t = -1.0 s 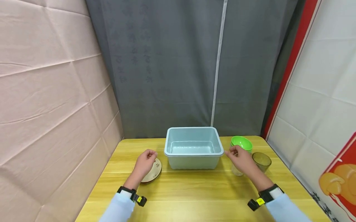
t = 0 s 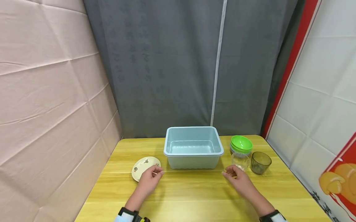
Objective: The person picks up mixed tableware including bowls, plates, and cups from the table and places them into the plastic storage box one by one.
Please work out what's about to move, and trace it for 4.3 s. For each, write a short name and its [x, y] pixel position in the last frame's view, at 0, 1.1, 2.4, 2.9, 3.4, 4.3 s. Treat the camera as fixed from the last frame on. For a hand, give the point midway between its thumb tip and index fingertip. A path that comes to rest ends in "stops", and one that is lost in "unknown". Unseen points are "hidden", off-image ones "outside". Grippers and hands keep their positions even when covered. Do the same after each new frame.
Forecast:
cream floral plate: [145, 168] [147, 169] [141, 167] [144, 161] [164, 160] [194, 161]
left hand: [161, 173] [132, 170] [125, 166] [127, 159] [148, 154] [178, 154]
right hand: [224, 173] [225, 178] [226, 181] [223, 177] [213, 167] [206, 158]

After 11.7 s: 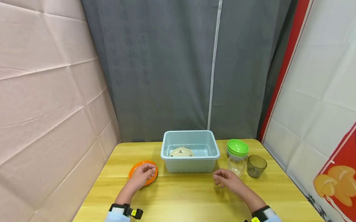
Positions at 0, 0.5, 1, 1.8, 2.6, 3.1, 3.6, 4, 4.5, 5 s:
orange plate: [143, 172] [143, 172] [144, 174] [141, 173] [151, 176] [169, 180] [184, 181] [189, 182] [189, 183] [194, 183]
left hand: [154, 171] [133, 170] [128, 175] [125, 171] [137, 172] [156, 174] [171, 176] [175, 177] [176, 177] [169, 174]
right hand: [215, 178] [213, 181] [213, 184] [212, 187] [212, 185] [203, 178] [199, 178] [201, 179] [201, 179] [206, 179]

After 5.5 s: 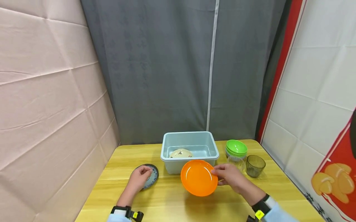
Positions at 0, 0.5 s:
orange plate: [199, 178] [200, 155]
right hand: [211, 173] [211, 152]

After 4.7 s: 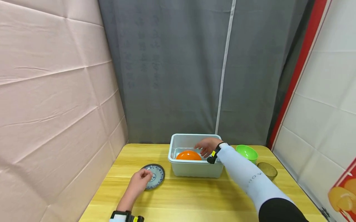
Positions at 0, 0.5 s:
right hand: [197, 150] [203, 146]

